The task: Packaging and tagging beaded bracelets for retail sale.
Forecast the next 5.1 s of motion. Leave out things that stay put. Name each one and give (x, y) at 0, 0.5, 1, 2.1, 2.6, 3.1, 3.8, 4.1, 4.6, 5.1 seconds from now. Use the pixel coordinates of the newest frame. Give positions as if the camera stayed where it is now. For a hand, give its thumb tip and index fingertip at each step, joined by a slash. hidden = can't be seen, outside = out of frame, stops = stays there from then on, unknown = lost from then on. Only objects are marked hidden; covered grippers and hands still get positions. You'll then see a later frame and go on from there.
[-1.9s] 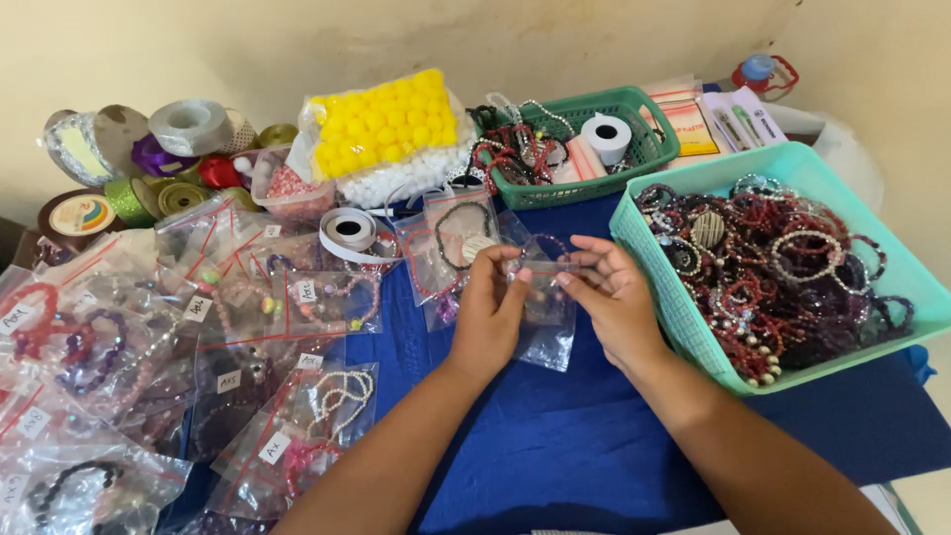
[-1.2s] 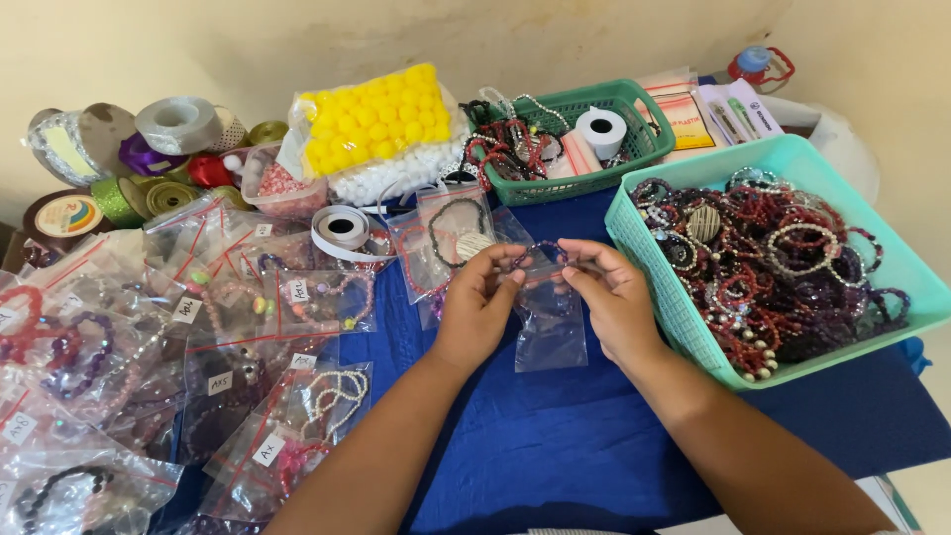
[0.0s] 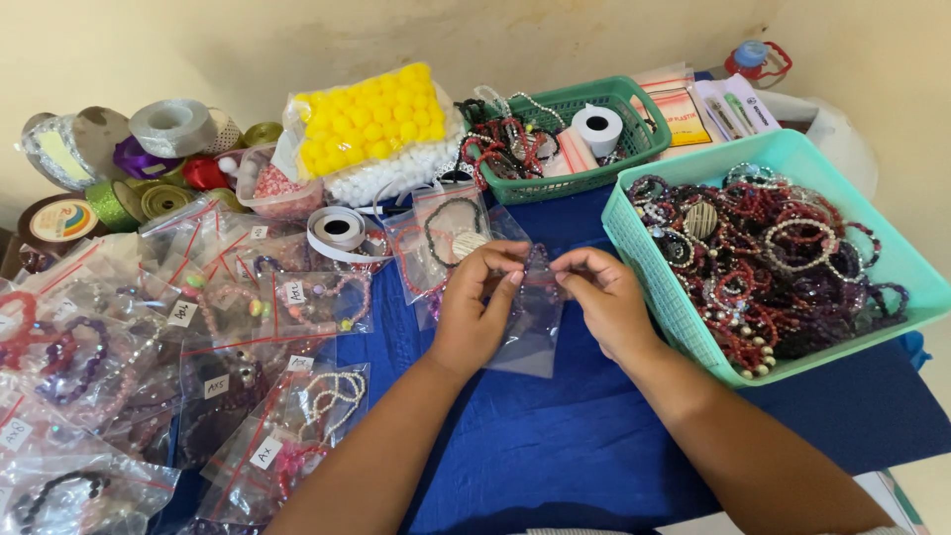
small clear zip bag: (530, 318) (529, 316) (532, 314) (549, 287) (547, 315) (542, 323) (540, 325) (539, 325) (555, 306) (562, 319)
thin purple beaded bracelet: (532, 284) (532, 292) (533, 296) (549, 291) (547, 327) (541, 331) (538, 332) (538, 332) (555, 312) (562, 325)
left hand: (519, 275)/(518, 268) (519, 276)/(518, 272) (514, 269)/(516, 267) (528, 284)/(536, 269) (534, 282)/(539, 279) (536, 283)/(540, 279) (538, 284)/(542, 276) (537, 282)/(541, 278) (515, 268)/(520, 266) (537, 282)/(539, 281)
right hand: (560, 275)/(555, 267) (566, 272)/(555, 260) (565, 271)/(548, 266) (578, 254)/(576, 247) (555, 273)/(555, 250) (559, 273)/(563, 247) (552, 277)/(559, 240) (553, 277)/(559, 242) (576, 261)/(591, 223) (552, 283)/(574, 221)

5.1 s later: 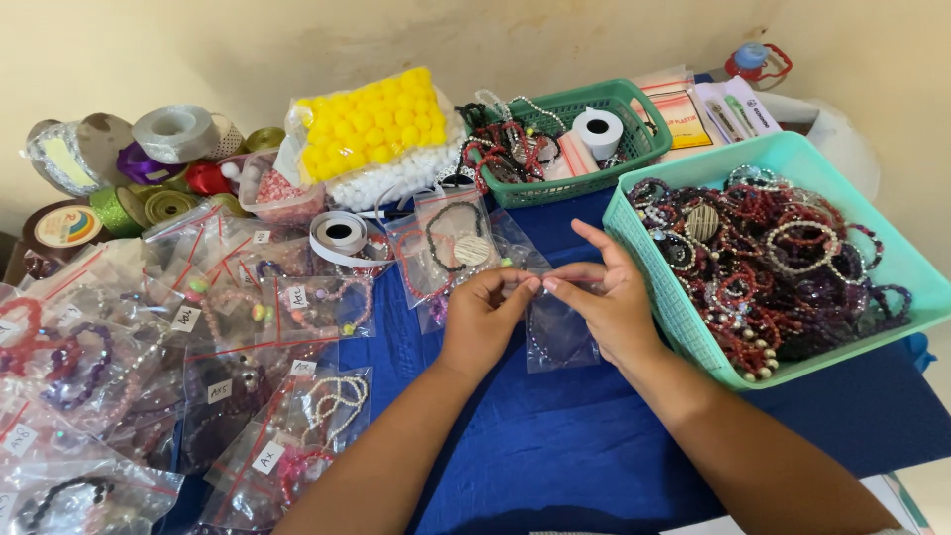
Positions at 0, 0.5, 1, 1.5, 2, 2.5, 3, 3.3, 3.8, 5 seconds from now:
small clear zip bag: (560, 321) (554, 318) (550, 322) (543, 316) (539, 318) (508, 269) (442, 226) (434, 231) (443, 231) (417, 242)
thin purple beaded bracelet: (560, 327) (554, 325) (550, 329) (543, 322) (539, 326) (508, 280) (440, 237) (433, 240) hidden hidden
left hand: (535, 284)/(538, 283) (531, 281)/(530, 279) (537, 284)/(539, 283) (534, 280)/(531, 277) (532, 279)/(534, 277) (495, 238)/(497, 235) (416, 234)/(382, 190) (399, 244)/(390, 207) (440, 265)/(426, 218) (494, 192)/(495, 181)
right hand: (551, 285)/(572, 223) (556, 280)/(577, 227) (555, 279)/(576, 233) (561, 272)/(581, 231) (559, 272)/(577, 240) (520, 281)/(538, 239) (445, 227)/(452, 209) (439, 236)/(437, 213) (442, 227)/(438, 217) (582, 165)/(586, 150)

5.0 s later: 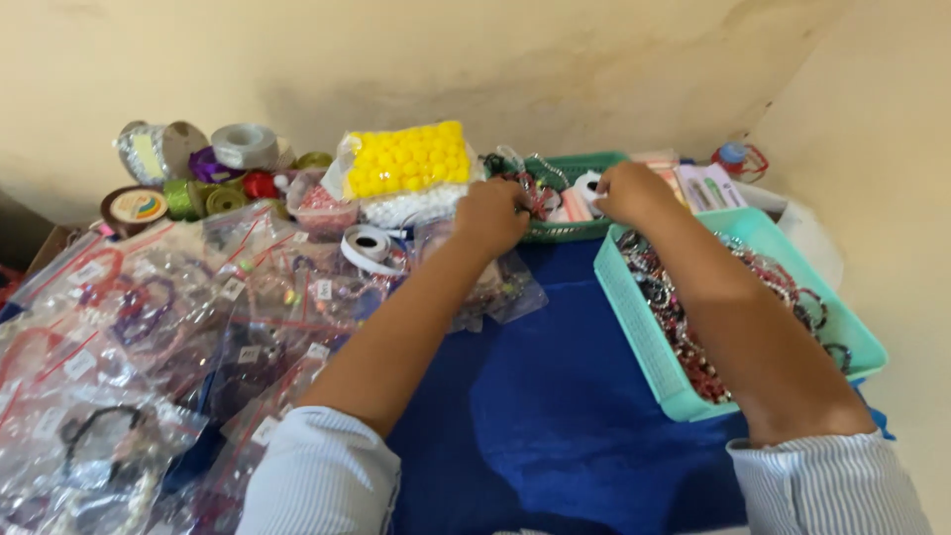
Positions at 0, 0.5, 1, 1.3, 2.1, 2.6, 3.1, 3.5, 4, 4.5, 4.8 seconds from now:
small clear zip bag: hidden hidden hidden hidden (579, 209) (576, 201) (545, 210) (516, 267) (507, 310) (525, 306) (534, 287)
left hand: (523, 215)/(525, 207) (572, 212)/(583, 204) (577, 211)/(583, 201) (571, 208)/(583, 191) (570, 197)/(572, 193) (564, 193)/(568, 179) (524, 210)/(531, 189) (507, 272)/(506, 256) (487, 319)/(490, 301) (529, 326)/(517, 320) (534, 311)/(526, 308)
right hand: (597, 206)/(601, 195) (592, 216)/(601, 212) (590, 223)/(598, 216) (589, 225)/(593, 220) (593, 213)/(595, 210) (587, 207)/(586, 196) (565, 219)/(559, 206) (531, 279)/(534, 271) (514, 328)/(515, 322) (528, 323)/(527, 318) (535, 318)/(538, 315)

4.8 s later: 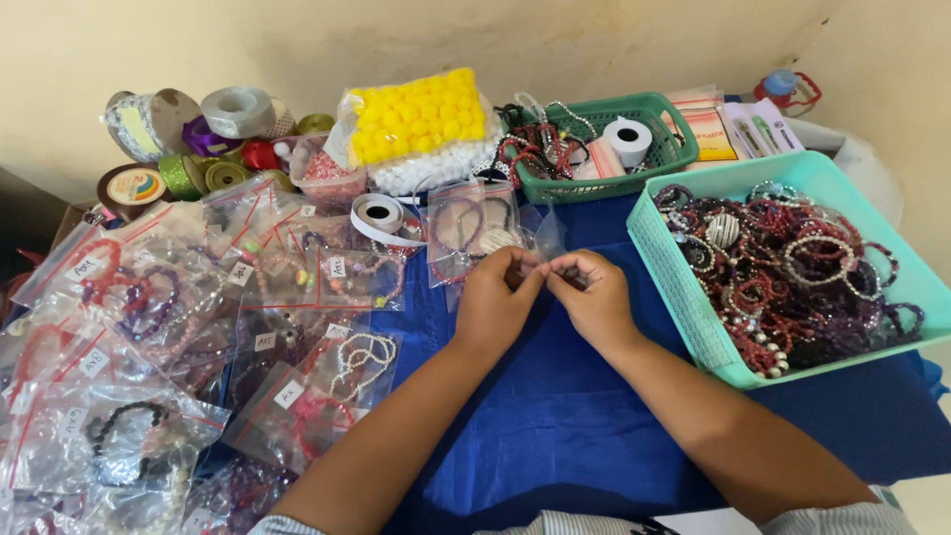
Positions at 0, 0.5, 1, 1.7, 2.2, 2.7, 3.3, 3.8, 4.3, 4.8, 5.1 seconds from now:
small clear zip bag: (545, 242) (567, 236) (571, 249) (545, 234) (547, 293) (541, 274) (535, 282) (543, 295) (538, 288) (535, 281) (535, 278)
left hand: (545, 269)/(537, 266) (541, 261)/(546, 262) (540, 262)/(539, 267) (540, 260)/(537, 246) (559, 285)/(543, 263) (525, 251)/(526, 246) (517, 244)/(513, 241) (556, 281)/(548, 255) (547, 277)/(547, 267) (541, 266)/(535, 258) (538, 260)/(533, 255)
right hand: (547, 275)/(549, 272) (549, 272)/(550, 268) (549, 272)/(551, 271) (560, 268)/(555, 259) (585, 262)/(580, 260) (575, 264)/(574, 258) (560, 271)/(557, 246) (556, 276)/(555, 256) (555, 274)/(552, 251) (557, 277)/(559, 273) (559, 275)/(550, 269)

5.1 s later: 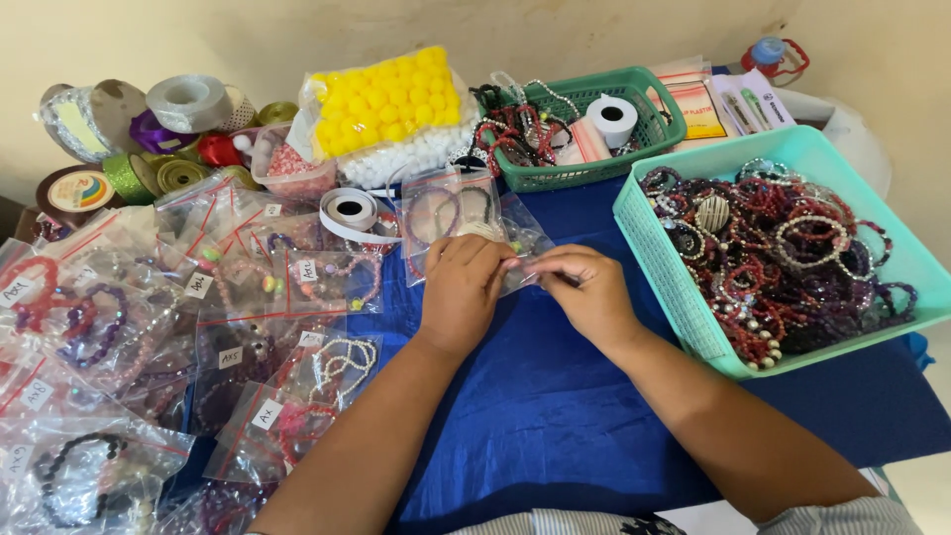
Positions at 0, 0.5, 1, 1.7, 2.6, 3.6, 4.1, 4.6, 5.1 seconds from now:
small clear zip bag: (517, 275) (514, 276) (524, 290) (528, 298) (503, 299) stops
black beaded bracelet: hidden hidden hidden hidden hidden hidden (792, 216) (750, 196) (737, 190)
left hand: (516, 263)/(511, 257) (506, 260)/(505, 257) (523, 272)/(514, 265) (556, 234)/(554, 252) (743, 231)/(746, 233) (782, 237)/(763, 231) (801, 239)/(792, 216) (750, 201)/(762, 179) (728, 193)/(735, 171)
right hand: (541, 275)/(530, 269) (534, 279)/(530, 274) (538, 273)/(535, 269) (558, 249)/(551, 215) (779, 239)/(774, 229) (803, 265)/(796, 252) (809, 226)/(804, 211) (776, 201)/(778, 189) (767, 202)/(765, 192)

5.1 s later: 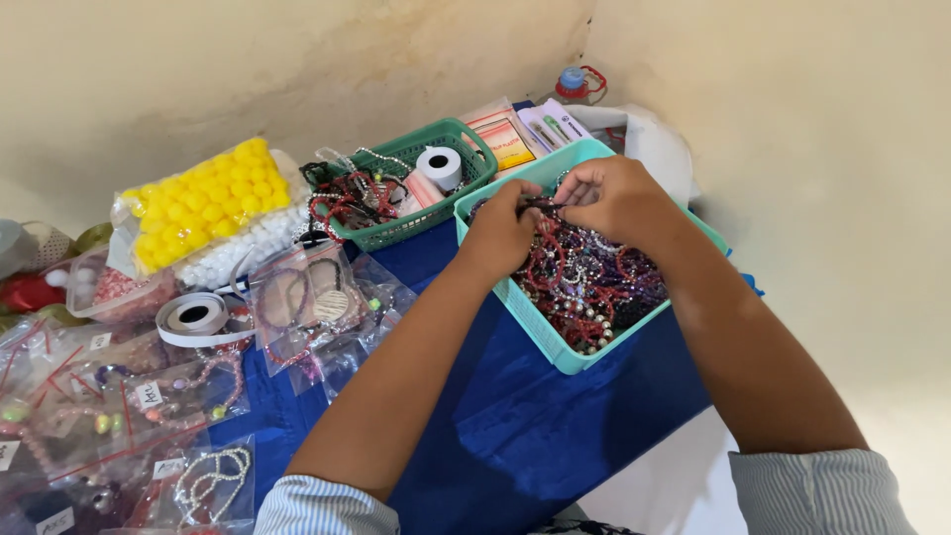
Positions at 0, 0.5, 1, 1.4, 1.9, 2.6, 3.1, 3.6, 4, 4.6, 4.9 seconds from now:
small clear zip bag: (351, 361) (351, 361) (351, 361) (351, 361) (351, 361) (351, 361) (365, 380) (380, 359) (375, 366) (394, 351) (392, 351)
black beaded bracelet: (541, 208) (557, 203) (541, 200) (462, 224) (369, 324) (365, 365) (383, 348) (410, 324) (400, 323) (413, 306) (418, 300)
left hand: (536, 212)/(537, 192) (549, 213)/(537, 199) (531, 200)/(530, 193) (451, 212)/(454, 204) (353, 308)/(354, 299) (337, 353)/(333, 341) (345, 360)/(336, 342) (360, 362)/(361, 340) (364, 357)/(375, 325) (404, 382)/(364, 322) (375, 381)/(364, 323)
right hand: (564, 213)/(561, 205) (580, 206)/(576, 196) (566, 206)/(565, 193) (478, 233)/(481, 213) (382, 338)/(380, 314) (376, 386)/(369, 352) (386, 355)/(384, 337) (398, 322)/(396, 307) (386, 340)/(379, 304) (409, 301)/(403, 274) (418, 289)/(420, 267)

